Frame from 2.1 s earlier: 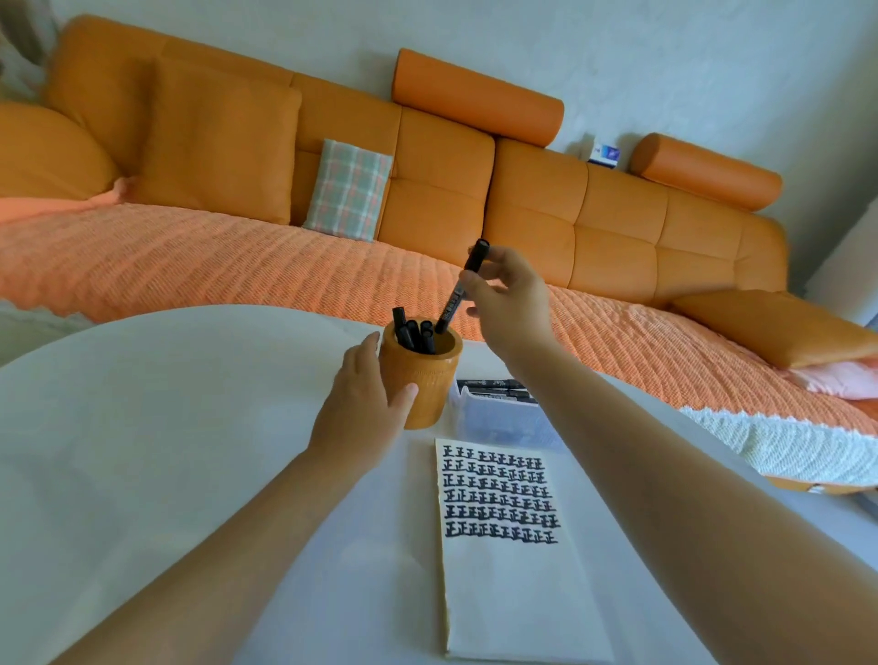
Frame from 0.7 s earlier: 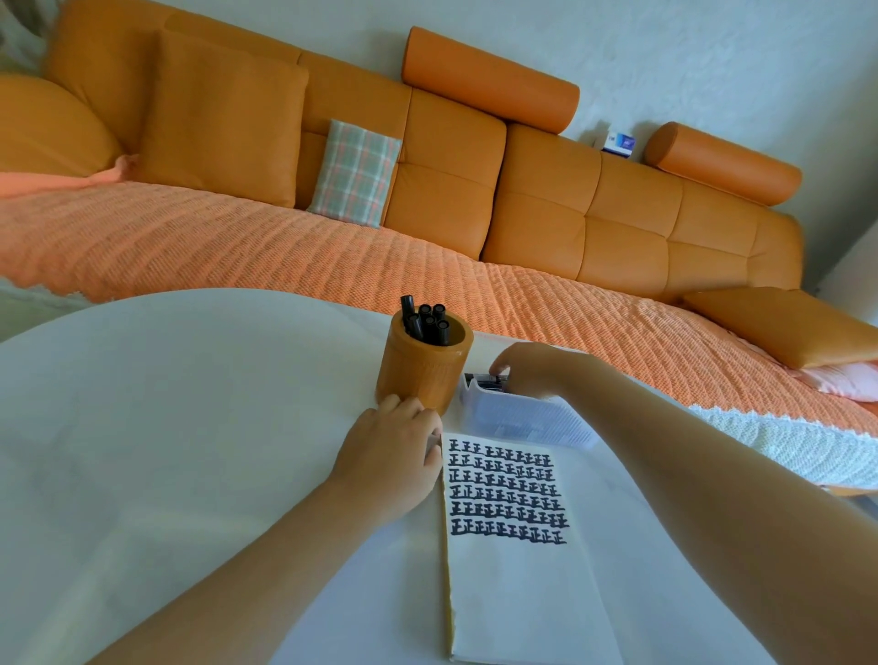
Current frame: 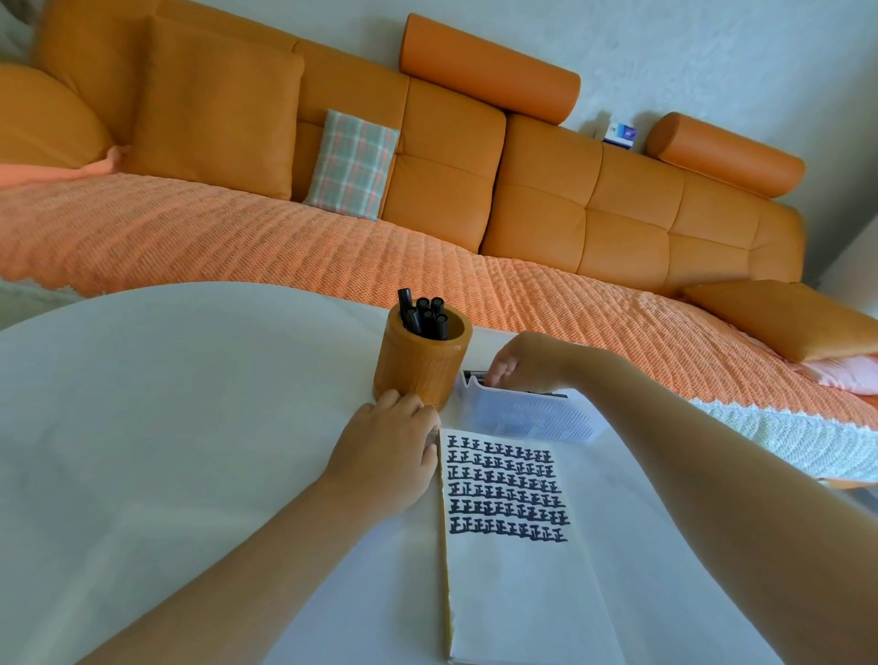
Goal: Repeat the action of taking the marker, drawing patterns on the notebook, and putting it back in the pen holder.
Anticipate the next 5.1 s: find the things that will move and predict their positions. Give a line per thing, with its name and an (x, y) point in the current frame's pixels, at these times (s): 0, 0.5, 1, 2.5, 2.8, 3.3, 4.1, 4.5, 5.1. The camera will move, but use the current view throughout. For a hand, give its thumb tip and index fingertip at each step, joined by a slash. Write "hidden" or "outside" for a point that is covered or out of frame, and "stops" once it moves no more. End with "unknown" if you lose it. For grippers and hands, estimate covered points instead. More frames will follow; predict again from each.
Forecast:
black marker: hidden (504, 352) (529, 449) (527, 466) (530, 469) (572, 458) (638, 504) (641, 521) (641, 529)
black marker cap: hidden (485, 348) (499, 440) (514, 464) (514, 466) (468, 456) hidden hidden hidden
left hand: (441, 430)/(443, 416) (438, 421)/(441, 419) (511, 451)/(518, 425) (526, 476)/(522, 464) (518, 476)/(517, 462) (471, 460)/(461, 450) (484, 521)/(460, 440) (484, 539)/(457, 440) (488, 545)/(455, 442)
right hand: (494, 386)/(486, 391) (510, 340)/(502, 347) (531, 462)/(514, 435) (534, 467)/(548, 487) (532, 469)/(522, 467) (578, 469)/(557, 476) (592, 509)/(590, 510) (591, 522)/(612, 535) (589, 525)/(615, 536)

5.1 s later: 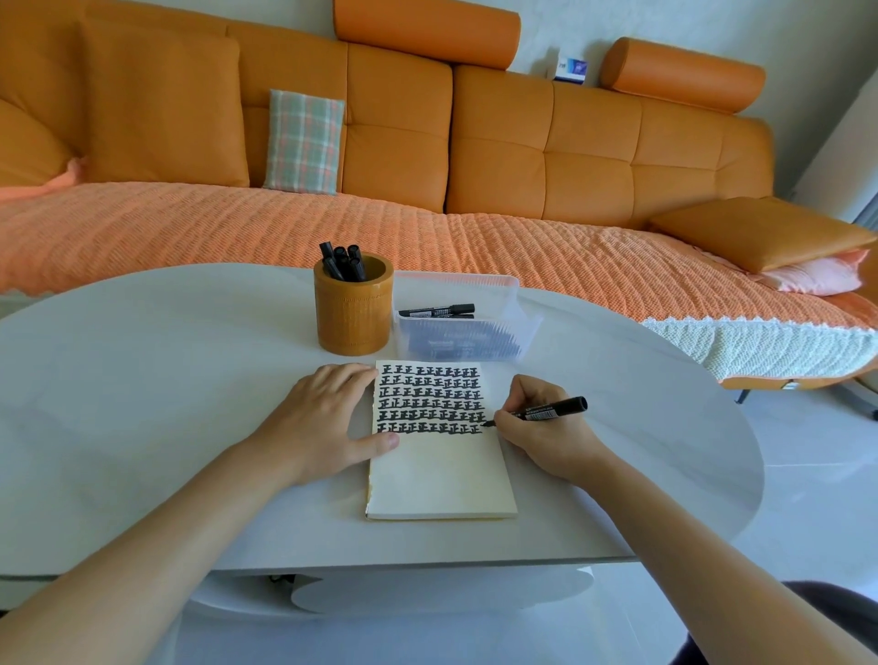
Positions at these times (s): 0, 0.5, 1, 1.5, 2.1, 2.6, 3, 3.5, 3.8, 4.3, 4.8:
black marker: (539, 413) (542, 411) (542, 414) (543, 399) (467, 338) (444, 373) (432, 381) (448, 396) (441, 379) (402, 231) (360, 246)
black marker cap: hidden hidden hidden hidden (358, 366) (387, 371) (406, 382) hidden hidden hidden hidden
left hand: (398, 434)/(382, 366) (398, 434)/(384, 366) (398, 434)/(384, 367) (394, 408)/(383, 359) (358, 370)/(362, 361) (385, 373)/(394, 365) (413, 386)/(422, 379) (368, 378)/(375, 368) (366, 377)/(372, 366) (341, 310)/(309, 267) (346, 305)/(316, 262)
right hand: (498, 417)/(519, 422) (501, 418)/(520, 424) (496, 422)/(516, 428) (501, 401)/(510, 403) (483, 361)/(464, 367) (454, 376)/(438, 363) (444, 385)/(427, 378) (421, 397)/(473, 412) (404, 371)/(450, 395) (399, 208)/(395, 188) (363, 231)/(356, 237)

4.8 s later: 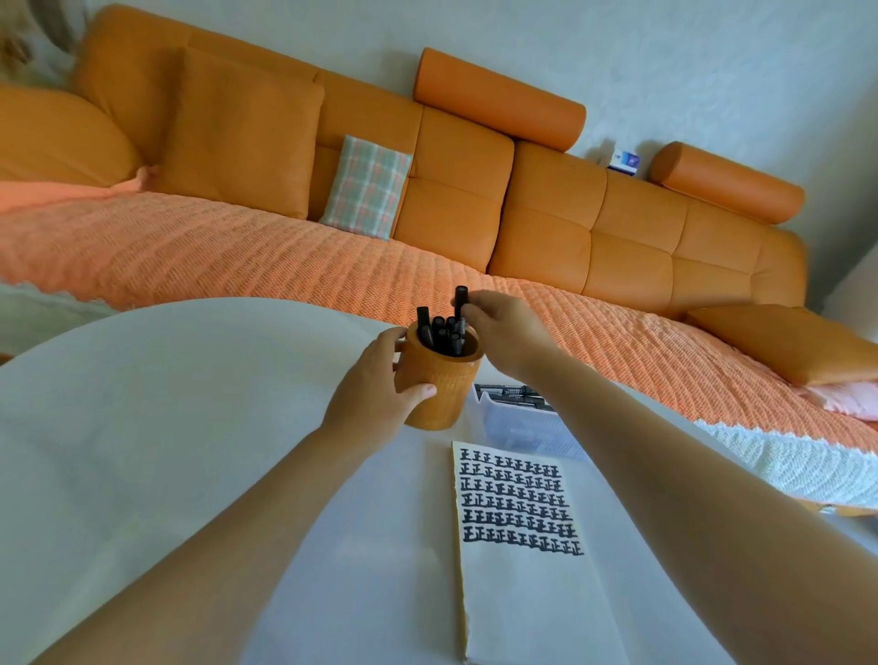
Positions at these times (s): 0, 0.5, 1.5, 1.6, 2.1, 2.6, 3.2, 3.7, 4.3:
black marker: hidden hidden hidden hidden (521, 370) (523, 438) (499, 484) (492, 512) (526, 503)
black marker cap: hidden hidden hidden hidden hidden (475, 451) (469, 475) (471, 504) (442, 487)
left hand: (437, 379)/(409, 327) (440, 382)/(409, 326) (443, 454)/(438, 444) (443, 453)/(440, 443) (456, 441)/(456, 437) (495, 460)/(492, 441) (494, 491)/(488, 474) (496, 520)/(492, 508) (454, 492)/(446, 486)
right hand: (467, 304)/(455, 309) (466, 326)/(453, 314) (520, 397)/(500, 397) (518, 397)/(501, 400) (530, 368)/(517, 364) (534, 437)/(532, 426) (502, 486)/(496, 485) (503, 516)/(494, 511) (535, 508)/(518, 472)

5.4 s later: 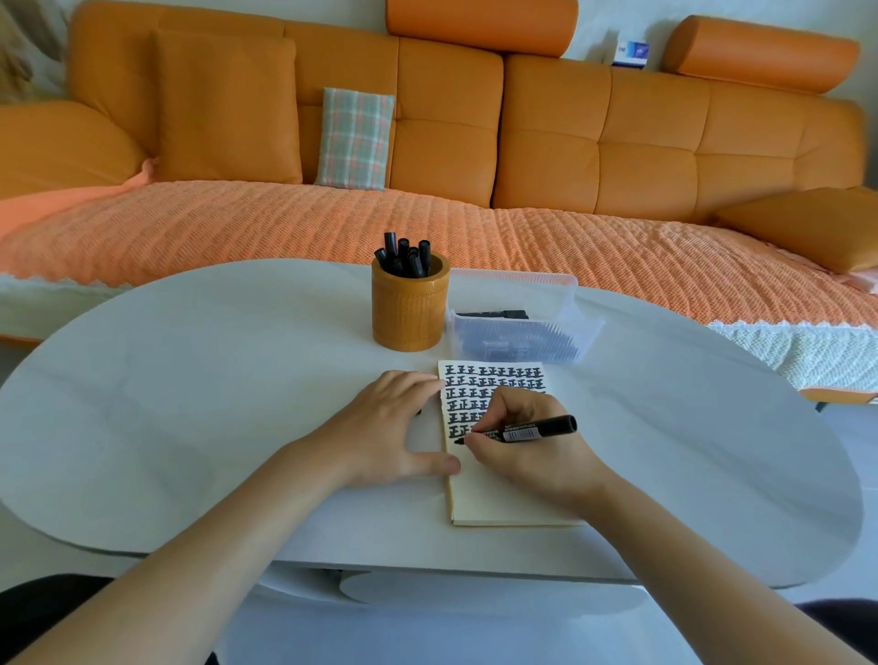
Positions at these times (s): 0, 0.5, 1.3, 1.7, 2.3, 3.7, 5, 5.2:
black marker: (519, 432) (510, 436) (520, 435) (515, 443) (529, 397) (482, 420) (436, 212) (420, 242)
left hand: (462, 463)/(448, 376) (461, 464)/(446, 376) (462, 463)/(446, 376) (461, 464)/(447, 376) (431, 413)/(434, 363) (472, 409)/(466, 419) (434, 395)/(440, 361) (435, 392)/(441, 358)
right hand: (468, 438)/(487, 438) (464, 442)/(483, 442) (469, 441)/(488, 443) (464, 448)/(481, 448) (494, 395)/(479, 382) (459, 430)/(496, 433) (443, 188)/(443, 180) (423, 235)/(418, 231)

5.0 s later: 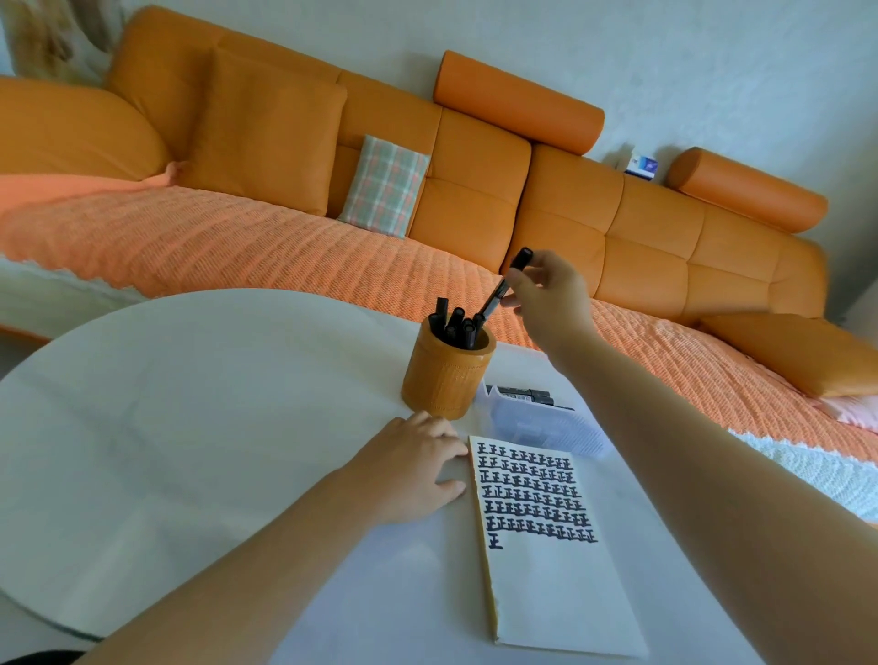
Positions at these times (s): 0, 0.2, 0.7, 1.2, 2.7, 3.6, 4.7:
black marker: (501, 291) (474, 314) hidden hidden hidden hidden hidden
black marker: hidden hidden hidden hidden (548, 404) (529, 460) (524, 474)
black marker cap: hidden hidden hidden hidden hidden (506, 454) (511, 471)
left hand: (471, 476)/(476, 438) (472, 474)/(478, 435) (475, 473)/(479, 434) (475, 471)/(480, 433) (487, 439)/(485, 431) (518, 462)/(521, 451) (518, 470)/(518, 469)
right hand: (514, 270)/(513, 262) (480, 308)/(473, 302) (530, 379)/(508, 382) (519, 386)/(503, 387) (529, 363)/(514, 345) (532, 473)/(523, 458) (528, 473)/(529, 483)

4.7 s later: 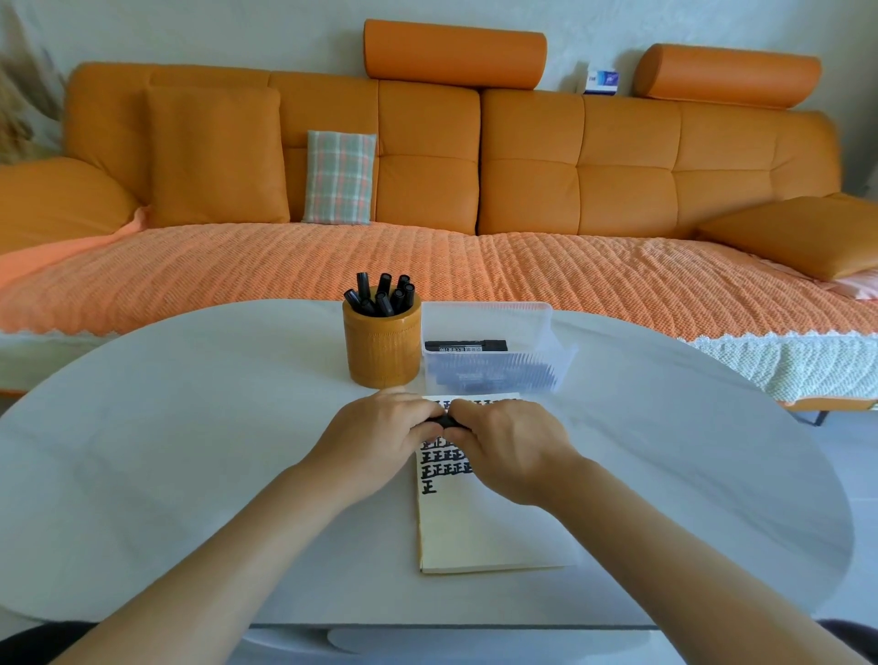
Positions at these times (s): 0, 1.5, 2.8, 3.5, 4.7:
black marker: (447, 421) (498, 458) (498, 470) (499, 474) (466, 421)
black marker cap: (435, 421) (405, 442) (405, 442) (405, 442) (409, 423)
left hand: (439, 418)/(445, 418) (422, 490)/(421, 413) (429, 497)/(422, 412) (430, 497)/(421, 412) (406, 428)/(417, 416)
right hand: (446, 419)/(458, 428) (453, 467)/(462, 464) (455, 481)/(470, 481) (456, 488)/(471, 483) (477, 421)/(463, 407)

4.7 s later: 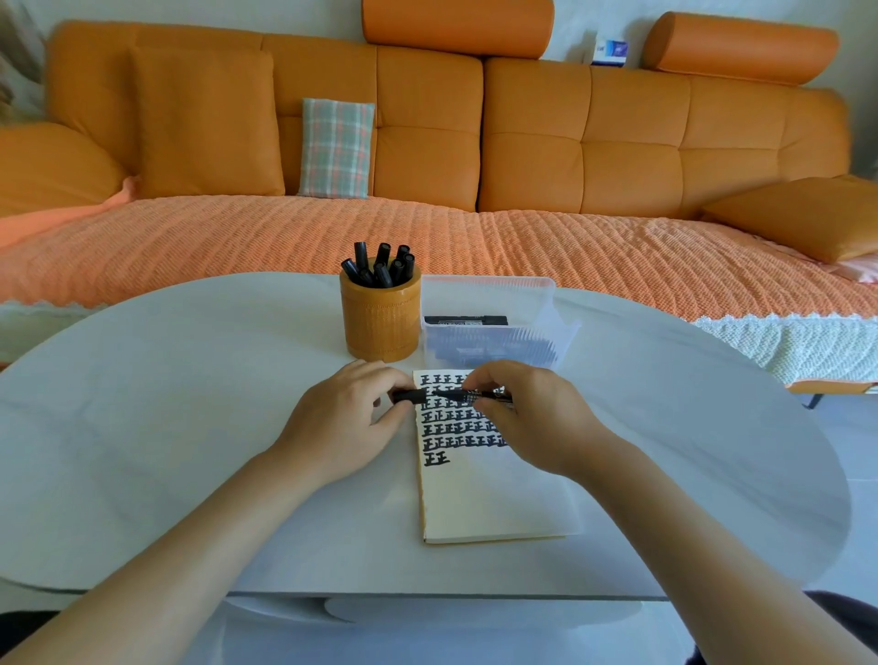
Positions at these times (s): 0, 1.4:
black marker: (466, 395) (474, 237)
left hand: (405, 401)/(416, 389) (392, 266)/(351, 217)
right hand: (477, 395)/(464, 381) (466, 196)/(446, 218)

